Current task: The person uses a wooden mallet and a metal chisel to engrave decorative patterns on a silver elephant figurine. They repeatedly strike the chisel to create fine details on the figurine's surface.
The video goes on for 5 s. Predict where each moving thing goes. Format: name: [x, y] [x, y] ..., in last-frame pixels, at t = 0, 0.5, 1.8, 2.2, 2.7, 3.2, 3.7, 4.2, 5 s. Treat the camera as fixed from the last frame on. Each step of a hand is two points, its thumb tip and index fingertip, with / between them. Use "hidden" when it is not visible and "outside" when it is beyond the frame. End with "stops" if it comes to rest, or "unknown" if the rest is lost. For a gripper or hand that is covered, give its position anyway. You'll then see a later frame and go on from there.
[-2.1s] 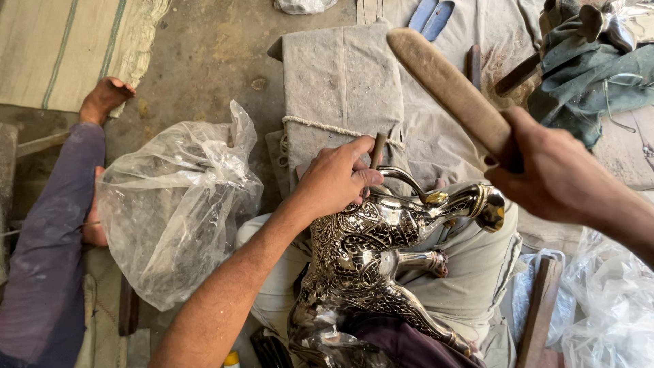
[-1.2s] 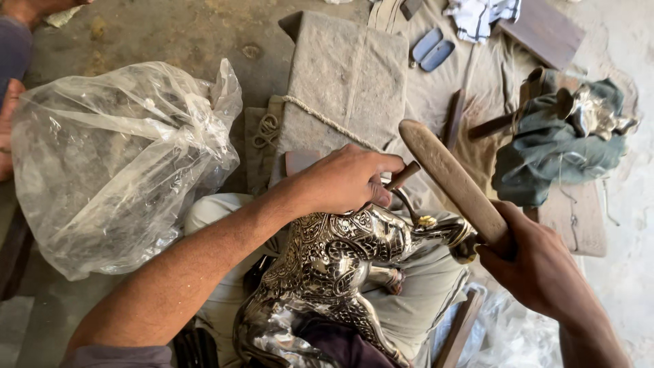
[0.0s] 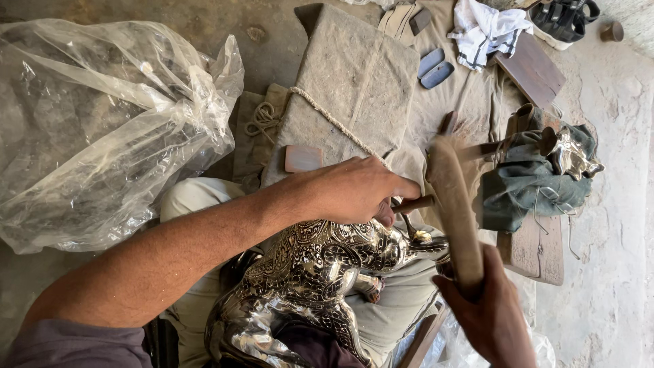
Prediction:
flat wooden mallet: [461, 235] [496, 249] [501, 280] [517, 289] [483, 270] [541, 325] [498, 288] [547, 336] [504, 283]
small metal chisel: [411, 205] [413, 213] [419, 225] [423, 228] [418, 231] [418, 239] [419, 240] [416, 245] [417, 224]
left hand: [391, 220]/[418, 203] [393, 218]/[428, 204] [398, 228]/[436, 219] [398, 227]/[440, 222] [394, 219]/[436, 230] [391, 220]/[432, 237] [401, 222]/[433, 238] [395, 227]/[430, 242] [406, 196]/[427, 208]
right hand: [433, 280]/[458, 261] [440, 279]/[475, 253] [432, 293]/[480, 286] [444, 297]/[482, 291] [434, 302]/[478, 288] [444, 298]/[490, 298] [455, 300]/[505, 301] [455, 312]/[472, 314] [475, 306]/[514, 297]

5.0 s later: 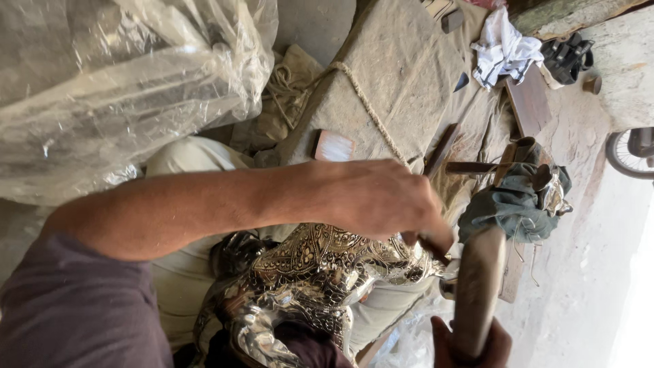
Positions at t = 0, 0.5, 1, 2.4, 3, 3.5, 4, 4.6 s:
flat wooden mallet: [475, 307] [525, 285] [571, 165] [499, 177] [499, 189] [499, 178] [498, 171] [507, 173]
small metal chisel: [431, 248] [388, 172] [384, 181] stops
left hand: [427, 218]/[444, 234] [396, 191]/[390, 141] [393, 201]/[389, 171] [389, 202]/[387, 184] [394, 202]/[393, 184] [394, 202]/[393, 182] [391, 205]/[386, 182] [391, 203]/[383, 184]
right hand: [444, 322]/[481, 321] [478, 306]/[503, 287] [518, 209]/[557, 184] [504, 191]/[493, 167] [503, 201]/[481, 188] [501, 186]/[487, 172] [512, 192]/[502, 166] [517, 187]/[506, 163]

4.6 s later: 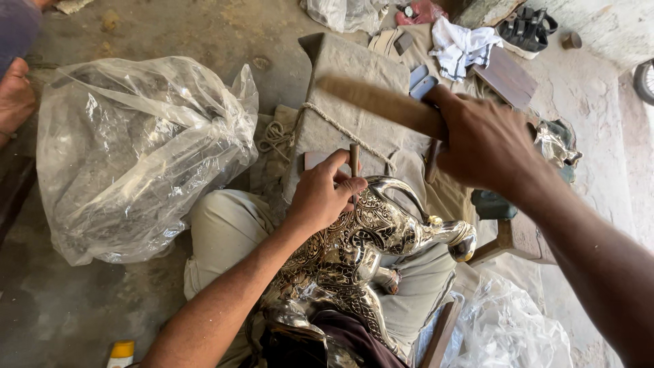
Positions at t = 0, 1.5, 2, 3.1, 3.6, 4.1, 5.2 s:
flat wooden mallet: [437, 122] [451, 131] [425, 131] [433, 145] [410, 138] [442, 161] [431, 171]
small metal chisel: [355, 170] [356, 173] [355, 174] [357, 182] [352, 183] [346, 187] hidden
left hand: [365, 180]/[356, 170] [366, 183]/[361, 168] [368, 185]/[362, 177] [369, 189]/[359, 182] [364, 194]/[357, 191] [362, 196]/[354, 196] [362, 211]/[356, 209]
right hand: [449, 129]/[434, 115] [447, 137]/[430, 127] [445, 136]/[423, 117] [448, 148]/[424, 124] [430, 138]/[419, 118] [435, 160]/[421, 141] [425, 163]/[413, 149]

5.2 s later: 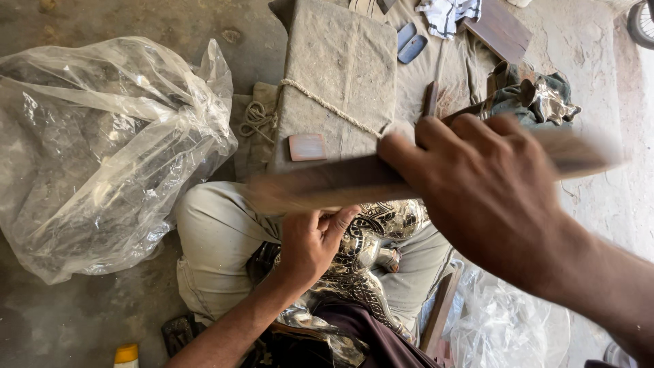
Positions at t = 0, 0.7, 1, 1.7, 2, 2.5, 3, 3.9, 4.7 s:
flat wooden mallet: [429, 174] [433, 180] [437, 183] [437, 189] [376, 196] [381, 195] [435, 188] [388, 196] [413, 197]
left hand: [353, 212]/[347, 209] [351, 218]/[349, 212] [352, 219]/[347, 215] [348, 223]/[342, 224] [347, 227]/[342, 221] [343, 229]/[340, 228] [348, 228]/[343, 227] [347, 228]/[345, 225] [351, 232]/[344, 232]
right hand: [422, 165]/[408, 150] [427, 186]/[414, 151] [411, 174]/[400, 155] [407, 178]/[400, 161] [399, 187]/[383, 164] [412, 189]/[394, 166] [416, 180]/[407, 166] [417, 182]/[402, 168] [430, 189]/[426, 174]

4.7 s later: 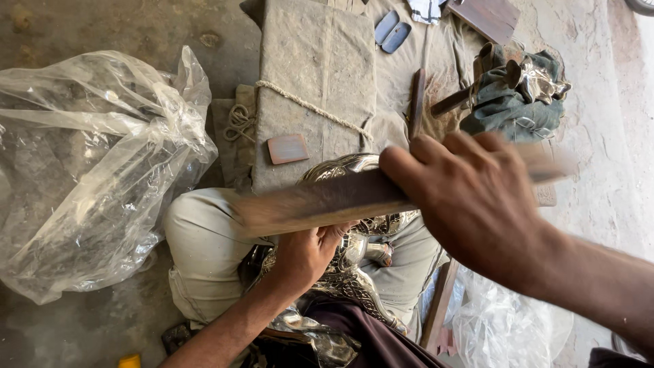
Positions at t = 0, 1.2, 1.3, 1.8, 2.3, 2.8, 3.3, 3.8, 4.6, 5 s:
flat wooden mallet: [401, 188] [445, 207] [399, 217] [427, 212] [452, 204] [428, 207] [438, 200] [451, 209] [434, 212] [423, 214]
left hand: [346, 226]/[340, 227] [335, 236]/[331, 236] [324, 234]/[323, 225] [337, 234]/[333, 236] [343, 228]/[344, 216] [337, 217]/[333, 213] [351, 216]/[348, 210] [350, 219]/[348, 206] [346, 216]/[342, 215] [347, 220]/[343, 217]
right hand: [418, 178]/[412, 163] [421, 196]/[424, 187] [427, 201]/[413, 189] [435, 202]/[431, 190] [426, 191]/[453, 189] [441, 189]/[451, 193] [459, 194]/[466, 200] [448, 193]/[461, 202] [436, 198]/[445, 198] [432, 200]/[440, 200]

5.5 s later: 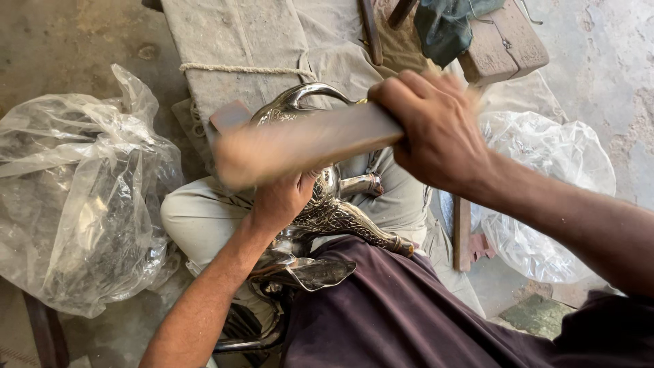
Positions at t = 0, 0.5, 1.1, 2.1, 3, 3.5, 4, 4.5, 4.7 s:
flat wooden mallet: [368, 125] [367, 134] [368, 130] [378, 138] [424, 147] [452, 133] [385, 73] [390, 80] [447, 130]
small metal chisel: hidden hidden hidden hidden [270, 165] [243, 282] [225, 249] [241, 247] [219, 179]
left hand: [316, 168]/[312, 157] [313, 170]/[309, 162] [312, 174]/[304, 161] [304, 171]/[304, 157] [295, 171]/[280, 162] [265, 270]/[245, 268] [252, 239]/[229, 235] [265, 239]/[247, 231] [237, 182]/[223, 168]
right hand: [382, 114]/[374, 100] [373, 115]/[379, 107] [386, 121]/[385, 101] [396, 122]/[398, 112] [437, 162]/[438, 136] [420, 165]/[431, 139] [372, 119]/[389, 100] [377, 130]/[387, 104] [416, 162]/[427, 142]

